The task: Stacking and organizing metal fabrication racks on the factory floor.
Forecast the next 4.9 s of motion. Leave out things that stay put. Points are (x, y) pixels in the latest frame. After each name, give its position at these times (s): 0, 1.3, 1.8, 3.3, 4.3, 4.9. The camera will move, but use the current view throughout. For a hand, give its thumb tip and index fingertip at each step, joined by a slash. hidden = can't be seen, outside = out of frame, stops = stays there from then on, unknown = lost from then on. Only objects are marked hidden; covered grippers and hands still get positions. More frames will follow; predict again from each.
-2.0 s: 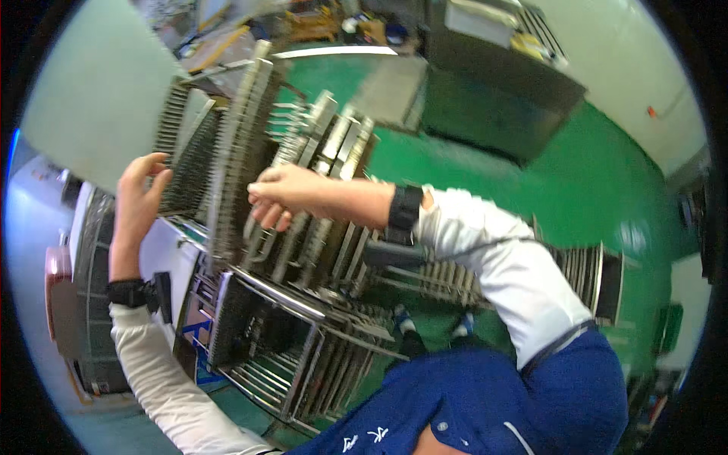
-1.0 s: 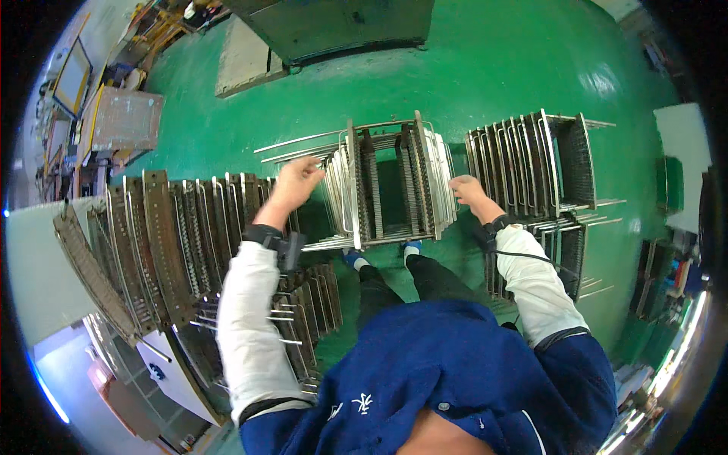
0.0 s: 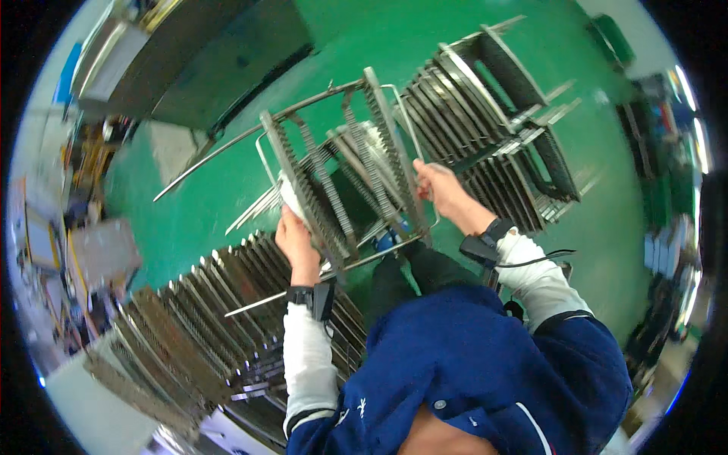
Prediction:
slotted steel rack with long rods: (344, 176) (560, 198) (566, 185) (550, 171) (526, 55) (502, 66)
left hand: (282, 206)/(296, 221) (599, 207)/(591, 197) (584, 184)/(577, 176) (536, 195)/(533, 207) (478, 46)/(481, 57) (472, 60)/(479, 80)
right hand: (417, 162)/(422, 176) (521, 210)/(507, 207) (525, 205)/(507, 207) (576, 186)/(581, 181) (548, 52)/(554, 49) (524, 70)/(531, 66)

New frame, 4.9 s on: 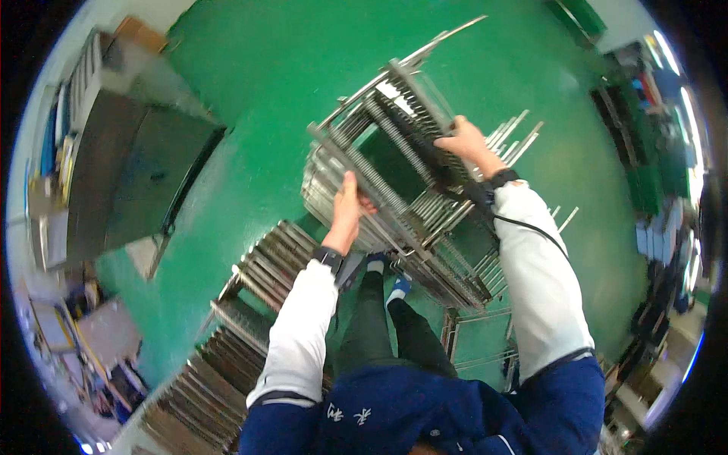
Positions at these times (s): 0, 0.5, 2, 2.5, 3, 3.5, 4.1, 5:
left hand: (350, 170)/(367, 191) (386, 239)/(389, 246) (281, 341)/(270, 346) (292, 342)/(275, 345) (288, 345)/(273, 347) (291, 344)/(279, 345) (290, 343)/(275, 345) (429, 308)/(421, 302)
right hand: (444, 141)/(459, 125) (503, 217)/(508, 210) (292, 286)/(297, 272) (286, 297)/(299, 265) (298, 305)/(296, 273) (300, 303)/(298, 271) (326, 315)/(330, 292) (473, 333)/(473, 334)

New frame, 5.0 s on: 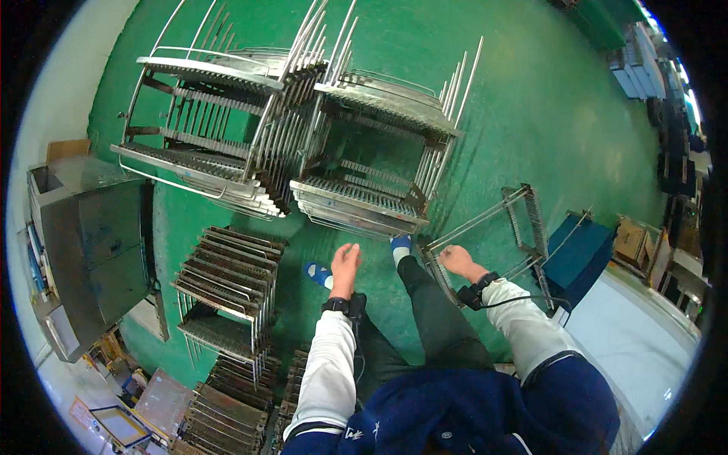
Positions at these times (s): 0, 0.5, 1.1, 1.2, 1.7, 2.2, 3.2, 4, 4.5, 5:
slotted steel rack with long rods: (375, 154) (375, 154) (370, 151) (367, 152) (364, 158) (363, 205) (213, 362) (168, 349) (171, 335) (195, 336)
left hand: (355, 247)/(350, 245) (349, 210)/(354, 215) (352, 201)/(355, 213) (353, 201)/(353, 213) (353, 204)/(359, 212) (325, 265)/(346, 271) (273, 374)/(280, 358) (194, 377)/(186, 381) (196, 352)/(183, 352) (213, 366)/(198, 363)
right hand: (441, 253)/(444, 254) (420, 121)/(425, 107) (404, 125)/(413, 115) (402, 124)/(411, 114) (408, 117)/(412, 104) (448, 158)/(454, 151) (176, 359)/(173, 361) (165, 349)/(166, 350) (185, 281)/(175, 254) (204, 306)/(201, 282)

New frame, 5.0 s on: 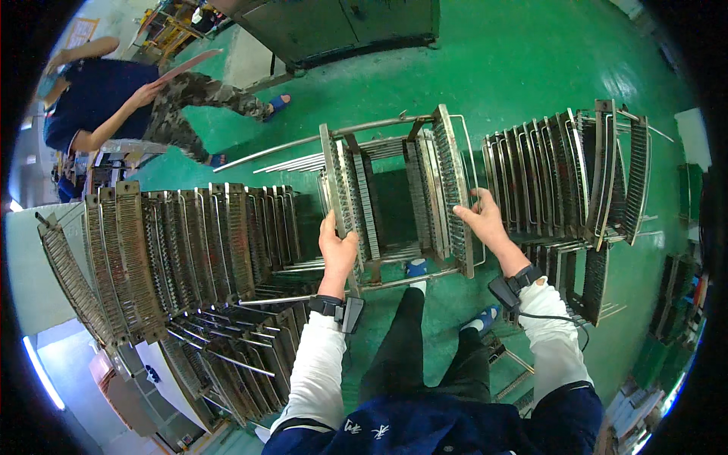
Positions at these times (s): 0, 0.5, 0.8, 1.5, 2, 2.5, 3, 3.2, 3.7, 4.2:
slotted steel rack with long rods: (398, 199) (401, 223) (470, 283) (593, 343) (590, 310) (579, 292) (580, 293) (579, 292) (567, 280) (566, 285)
left hand: (349, 233)/(337, 208) (340, 261)/(333, 238) (404, 307)/(400, 288) (622, 333)/(627, 334) (619, 305)/(618, 310) (606, 281)/(608, 287) (599, 277)/(610, 273) (591, 281)/(598, 277) (559, 282)/(557, 279) (558, 291)/(555, 287)
right hand: (457, 209)/(473, 193) (494, 233)/(496, 240) (539, 313)/(537, 321) (549, 358)/(531, 350) (558, 314)/(531, 297) (554, 303)/(539, 291) (544, 321)/(536, 319) (550, 320)/(553, 319) (549, 315)/(548, 314) (543, 320)/(551, 316)

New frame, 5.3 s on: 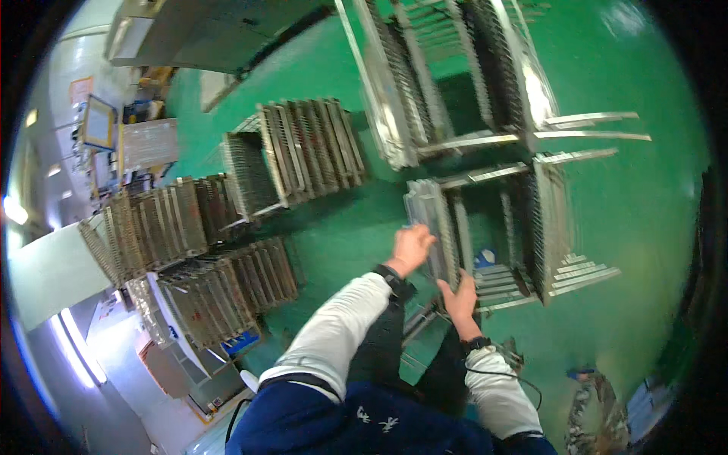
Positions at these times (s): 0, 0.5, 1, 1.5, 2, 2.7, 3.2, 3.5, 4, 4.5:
slotted steel rack with long rods: (455, 68) (455, 68) (455, 68) (436, 50) (353, 159) (412, 286) (285, 317) (259, 308) (193, 226) (220, 170)
slotted steel rack with long rods: (498, 237) (493, 235) (498, 236) (482, 251) stops
left hand: (433, 237)/(424, 237) (425, 233)/(424, 240) (428, 233)/(420, 240) (375, 82)/(385, 96) (277, 238)/(299, 269) (334, 308)/(344, 334) (265, 332)/(273, 349) (247, 329)/(254, 343) (158, 246)/(166, 247) (208, 222)/(196, 220)
right hand: (442, 282)/(463, 270) (551, 247)/(569, 239) (540, 247)/(557, 237) (533, 56)/(529, 64) (611, 218)/(602, 255) (535, 331)/(533, 353) (379, 339)/(387, 361) (329, 304)/(337, 327) (221, 193)/(236, 216) (261, 168)/(271, 171)

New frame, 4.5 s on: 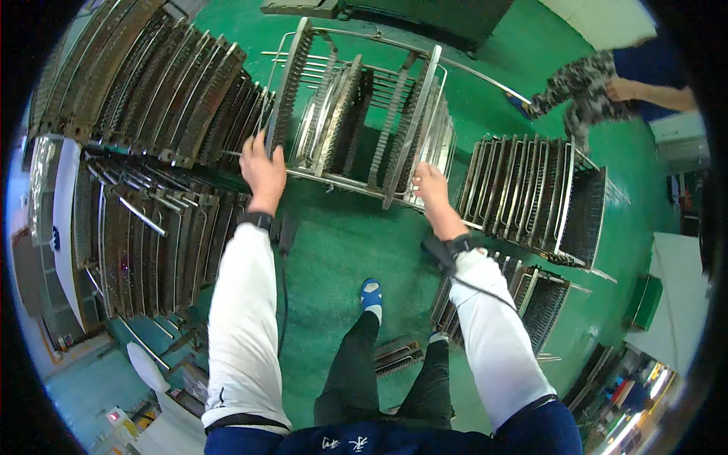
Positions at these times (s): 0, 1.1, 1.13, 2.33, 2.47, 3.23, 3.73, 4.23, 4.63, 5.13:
slotted steel rack with long rods: (350, 111) (372, 126) stops
slotted steel rack with long rods: (537, 309) (537, 309) (537, 309) (512, 319) (513, 316) (529, 297) (581, 256) (581, 257) (578, 259) (583, 267)
stack of nested steel racks: (506, 305) (506, 305) (506, 305) (491, 320) (491, 317) (500, 284) (556, 242) (553, 249) (547, 256) (553, 263)
left hand: (277, 147)/(262, 131) (449, 286)/(440, 290) (448, 285)/(440, 289) (434, 280)/(431, 283) (446, 276)/(443, 280) (451, 251)/(446, 254) (512, 209)/(511, 212) (504, 197)/(503, 199) (489, 209)/(488, 213) (493, 211)/(491, 217)
right hand: (419, 162)/(414, 168) (564, 315)/(557, 319) (562, 312)/(556, 316) (531, 328)/(526, 330) (526, 336)/(522, 338) (526, 304)/(522, 309) (579, 248)/(575, 251) (579, 258)/(575, 263) (574, 270)/(569, 276) (572, 275)/(570, 280)

